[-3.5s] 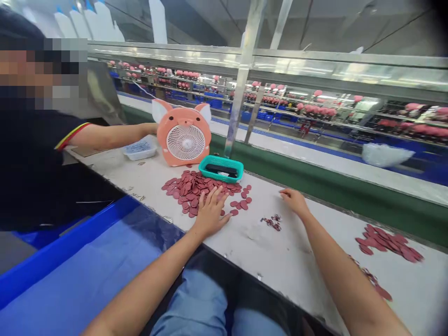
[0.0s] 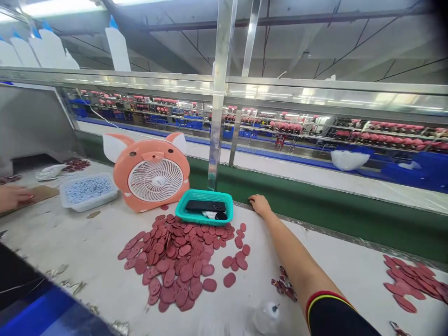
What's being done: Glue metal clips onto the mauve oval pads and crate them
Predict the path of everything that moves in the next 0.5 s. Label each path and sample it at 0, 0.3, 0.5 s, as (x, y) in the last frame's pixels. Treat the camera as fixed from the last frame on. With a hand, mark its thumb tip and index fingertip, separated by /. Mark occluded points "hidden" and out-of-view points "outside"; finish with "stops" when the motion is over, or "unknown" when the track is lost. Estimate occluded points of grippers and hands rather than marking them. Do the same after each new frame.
right hand: (246, 201)/(247, 197) (256, 217)/(257, 215) (268, 252)/(269, 249)

